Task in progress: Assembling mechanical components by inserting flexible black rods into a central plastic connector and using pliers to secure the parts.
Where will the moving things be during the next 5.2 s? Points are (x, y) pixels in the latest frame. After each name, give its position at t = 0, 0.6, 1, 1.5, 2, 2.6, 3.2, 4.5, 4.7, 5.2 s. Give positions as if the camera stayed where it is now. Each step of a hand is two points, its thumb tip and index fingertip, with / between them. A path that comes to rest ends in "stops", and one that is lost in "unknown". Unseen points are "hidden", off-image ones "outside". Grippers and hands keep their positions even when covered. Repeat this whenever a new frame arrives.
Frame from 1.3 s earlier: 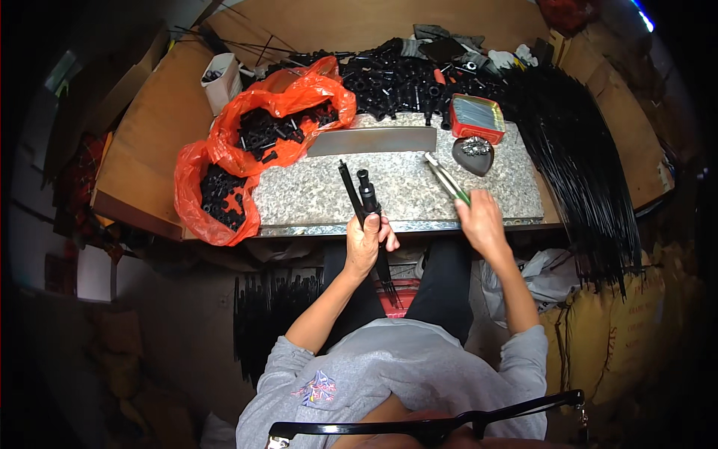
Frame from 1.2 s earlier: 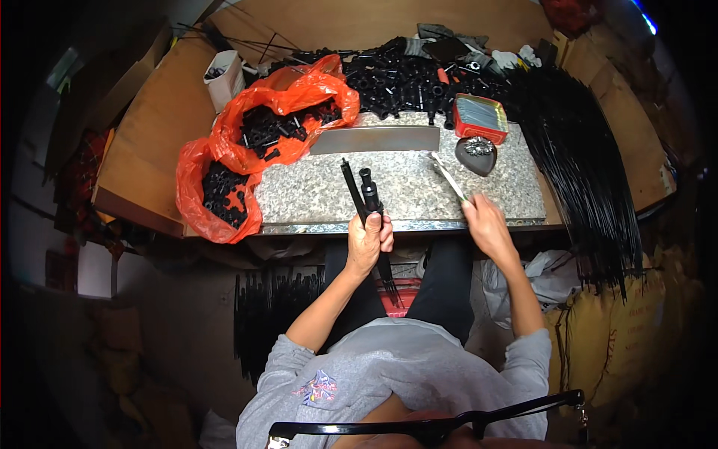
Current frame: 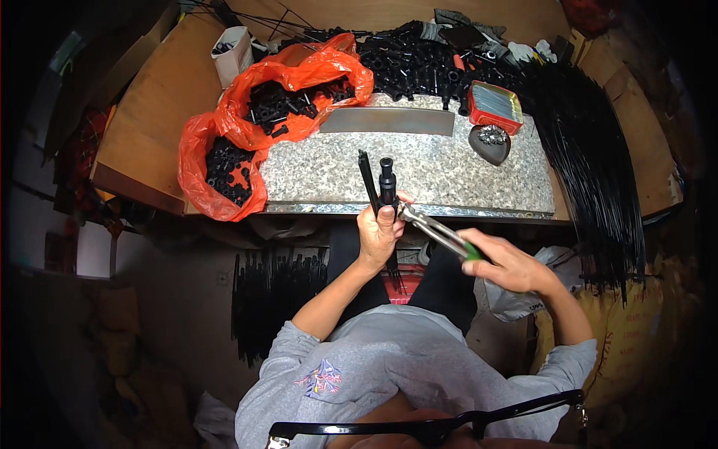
green-handled pliers: (444, 235) (443, 259) (440, 236) (436, 248) (434, 263) (441, 243) (443, 237) (454, 236) (457, 230) (460, 232)
black rods and plastic connector assembly: (384, 211) (379, 215) (378, 212) (371, 220) (376, 216) (379, 215) (376, 215) (389, 213) stops
left hand: (387, 206)/(410, 203) (378, 211)/(403, 206) (378, 209)/(403, 202) (372, 214)/(397, 207) (372, 216)/(402, 213) (377, 214)/(409, 208) (378, 211)/(398, 194) (394, 210)/(406, 220) stops
right hand: (466, 266)/(460, 243) (462, 263)/(460, 273) (466, 257)/(462, 243) (460, 286)/(463, 254) (445, 290)/(435, 306) (457, 276)/(469, 289) (457, 267)/(453, 249) (490, 249)/(487, 224) (494, 245)/(491, 214) (489, 257)/(498, 236)

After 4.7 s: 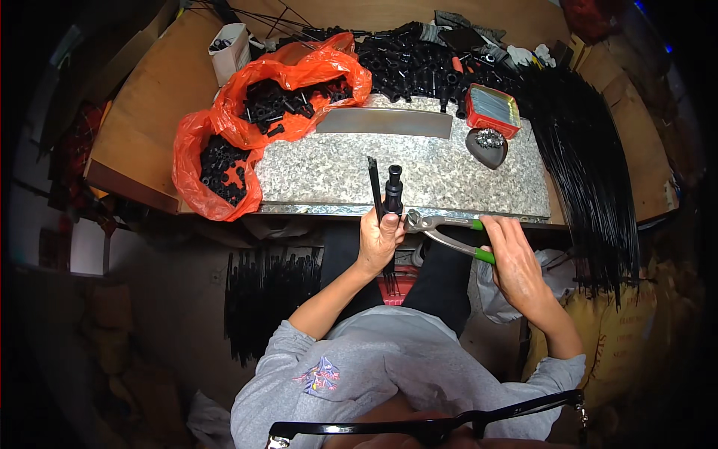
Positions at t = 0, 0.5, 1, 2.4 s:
green-handled pliers: (453, 232) (456, 235) (444, 232) (441, 271)
left hand: (390, 216)/(403, 218) (391, 215)/(403, 222) (376, 192)/(396, 203) (377, 210)/(413, 217)
right hand: (489, 248)/(487, 218) (485, 261)/(494, 240) (475, 270)/(477, 238) (464, 297)/(452, 303)

